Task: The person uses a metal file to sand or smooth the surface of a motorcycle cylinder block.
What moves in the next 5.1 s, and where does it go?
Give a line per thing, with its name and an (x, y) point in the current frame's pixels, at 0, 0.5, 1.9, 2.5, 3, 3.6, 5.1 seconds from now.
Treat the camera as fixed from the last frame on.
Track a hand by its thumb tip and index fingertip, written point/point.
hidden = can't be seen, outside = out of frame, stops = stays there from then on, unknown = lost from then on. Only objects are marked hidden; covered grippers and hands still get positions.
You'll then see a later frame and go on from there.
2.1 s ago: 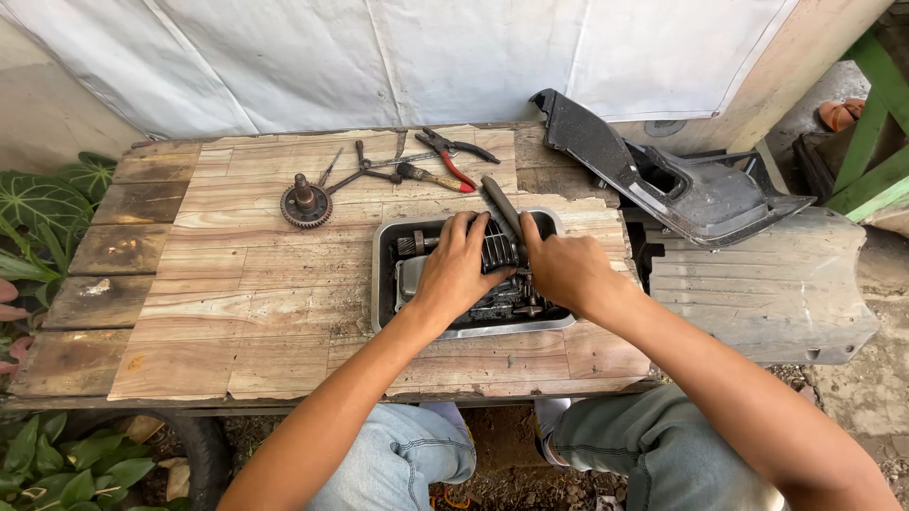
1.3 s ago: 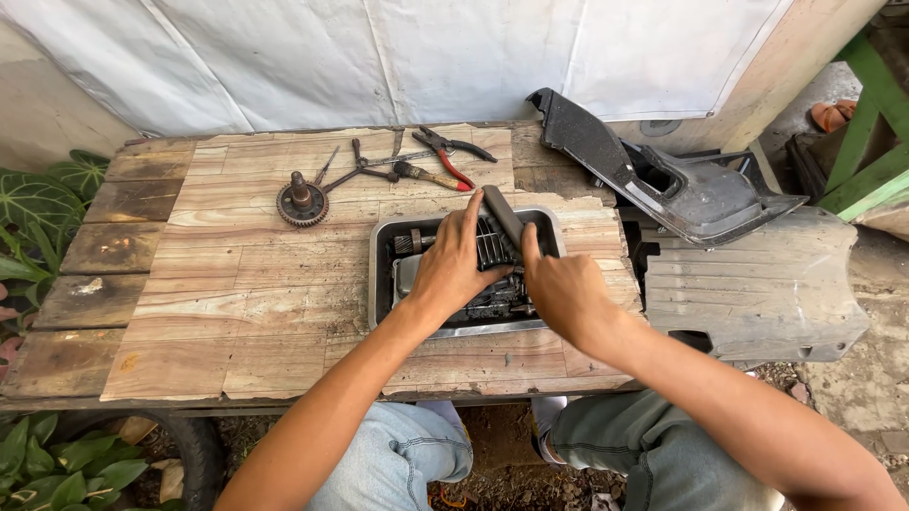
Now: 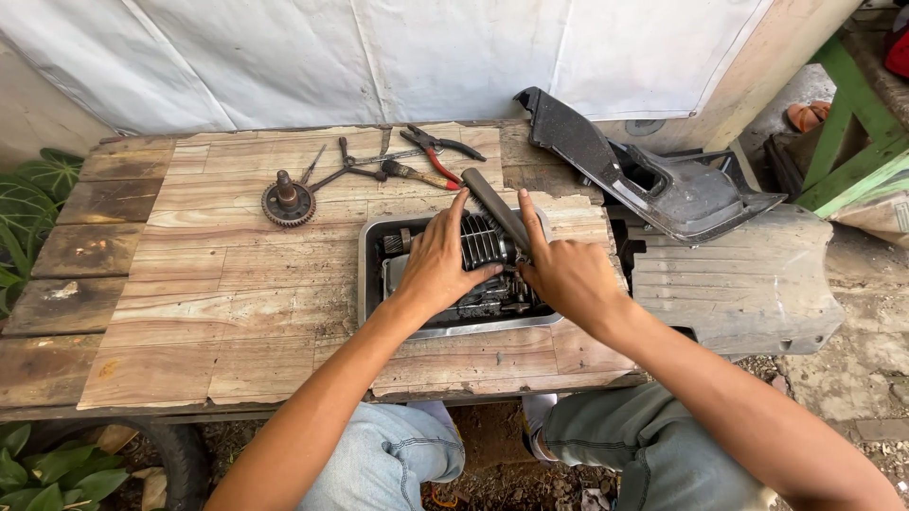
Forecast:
left hand: (503, 275)/(460, 190) (481, 233)/(439, 207) (497, 266)/(444, 201) (501, 268)/(450, 205) (500, 270)/(451, 211) (498, 270)/(446, 211) (487, 299)/(454, 206)
right hand: (518, 270)/(531, 195) (519, 244)/(526, 191) (544, 252)/(539, 216) (529, 270)/(536, 230) (519, 266)/(530, 223) (527, 293)/(534, 235) (501, 283)/(509, 218)

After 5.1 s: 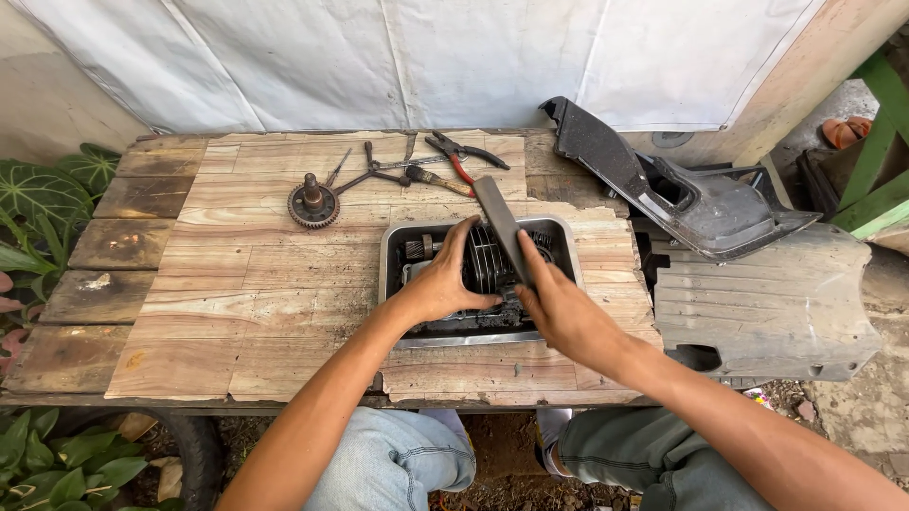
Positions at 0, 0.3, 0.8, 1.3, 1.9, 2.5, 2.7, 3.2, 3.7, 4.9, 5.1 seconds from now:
flat gray metal file: (506, 229) (508, 240) (498, 248) (532, 250) (539, 239) (548, 226) (566, 215) (531, 242) (543, 233) (513, 254) (538, 246)
left hand: (501, 309)/(472, 214) (497, 313)/(466, 218) (497, 314)/(466, 217) (501, 310)/(472, 214) (511, 291)/(458, 211) (498, 298)/(469, 209) stops
right hand: (516, 293)/(527, 228) (507, 306)/(526, 243) (525, 306)/(534, 237) (560, 243)/(578, 245) (562, 229)/(577, 237) (576, 222)/(592, 234) (596, 213)/(608, 225) (561, 235)/(580, 234) (574, 227)/(594, 228) (540, 246)/(559, 241) (564, 237)/(586, 242)

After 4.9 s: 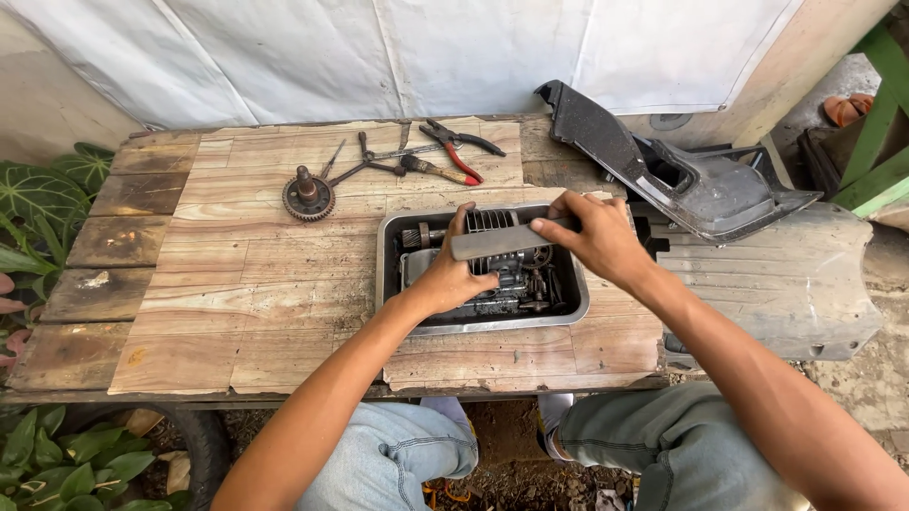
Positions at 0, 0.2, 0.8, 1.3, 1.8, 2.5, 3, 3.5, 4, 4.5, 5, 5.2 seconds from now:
flat gray metal file: (508, 238) (534, 230) (504, 236) (492, 246) (491, 243) (489, 241) (510, 235) (507, 233) (510, 244) (516, 231) (490, 243) (504, 240)
right hand: (535, 229)/(555, 224) (560, 220)/(583, 224) (532, 226)/(552, 221) (521, 236)/(546, 222) (521, 234)/(544, 224) (517, 229)/(545, 218) (541, 228)/(569, 222) (537, 225)/(559, 224) (538, 234)/(559, 228) (546, 223)/(565, 225) (522, 231)/(546, 229) (530, 232)/(546, 226)

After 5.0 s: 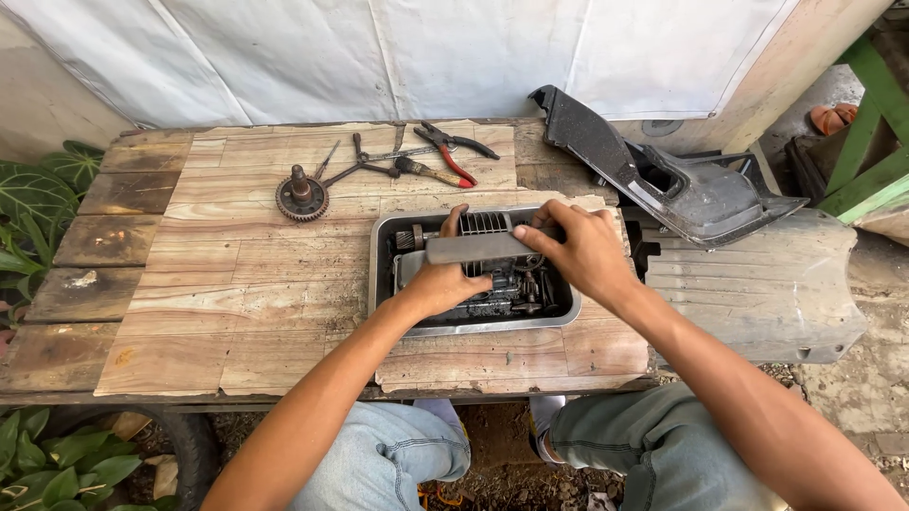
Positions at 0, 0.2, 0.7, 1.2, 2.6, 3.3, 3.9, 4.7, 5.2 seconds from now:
flat gray metal file: (484, 247) (498, 244) (500, 247) (513, 244) (552, 208) (520, 223) (521, 225) (494, 251) (523, 233)
right hand: (516, 235)/(541, 233) (525, 237)/(540, 231) (528, 239)/(553, 230) (542, 237)/(563, 228) (590, 201)/(603, 208) (562, 215)/(575, 222) (560, 217)/(577, 222) (523, 244)/(550, 227) (560, 227)/(579, 232)

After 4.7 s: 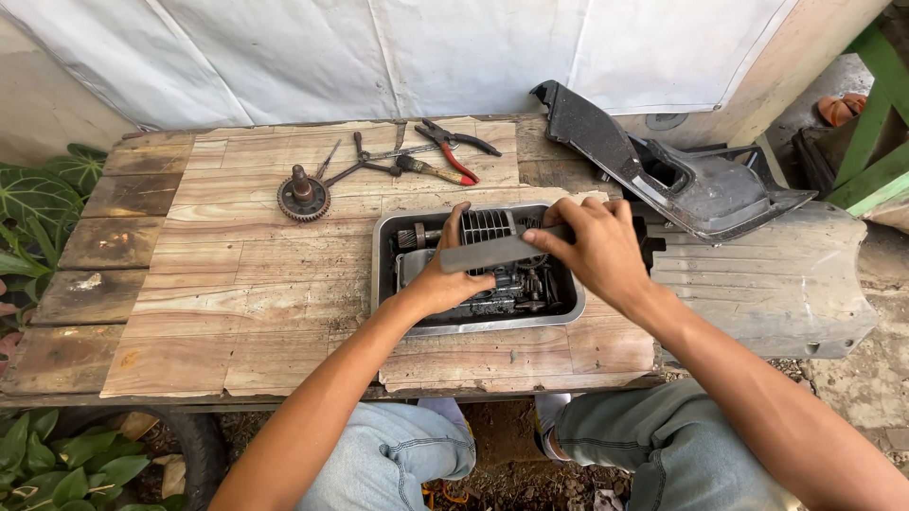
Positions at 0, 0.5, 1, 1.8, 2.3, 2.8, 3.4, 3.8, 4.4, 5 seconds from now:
flat gray metal file: (498, 250) (527, 231) (553, 210) (519, 233) (555, 214) (540, 219) (526, 229) (502, 253) (496, 254) (507, 245)
right hand: (527, 242)/(554, 225) (564, 226)/(583, 230) (588, 204)/(612, 203) (551, 226)/(574, 225) (588, 206)/(608, 208) (575, 210)/(591, 219) (562, 220)/(582, 228) (533, 241)/(557, 233) (525, 244)/(552, 233) (536, 238)/(560, 230)

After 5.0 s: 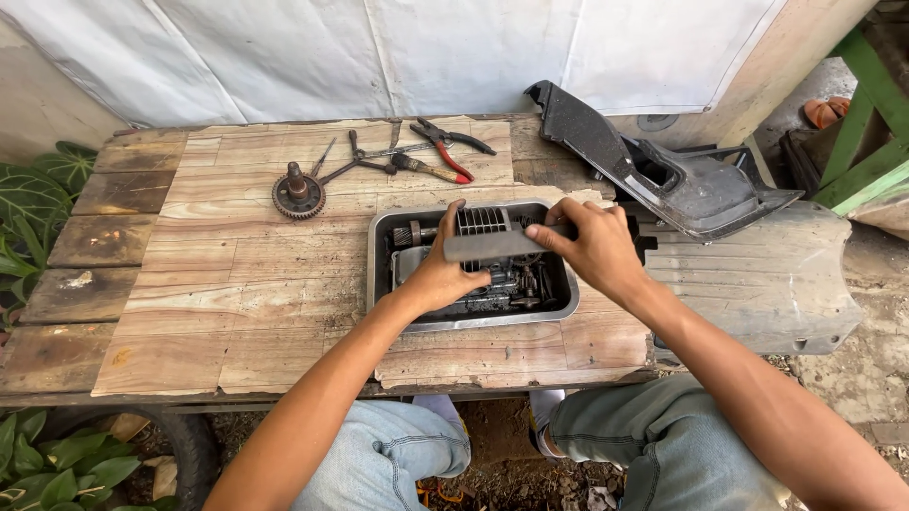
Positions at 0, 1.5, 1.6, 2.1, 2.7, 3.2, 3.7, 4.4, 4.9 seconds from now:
flat gray metal file: (501, 243) (494, 247) (511, 228) (491, 244) (509, 233) (520, 217) (520, 222) (509, 230) (507, 230)
left hand: (491, 278)/(451, 198) (488, 277)/(448, 197) (490, 279)/(451, 197) (489, 279)/(448, 199) (491, 281)/(450, 199) (496, 279)/(450, 200) (490, 300)/(452, 199) (493, 286)/(453, 201) (492, 283)/(450, 200)
right hand: (530, 236)/(554, 228) (522, 241)/(547, 226) (546, 219)/(566, 225) (519, 236)/(545, 226) (537, 221)/(559, 221) (549, 210)/(570, 215) (550, 214)/(572, 220) (542, 223)/(562, 224) (538, 222)/(559, 225)

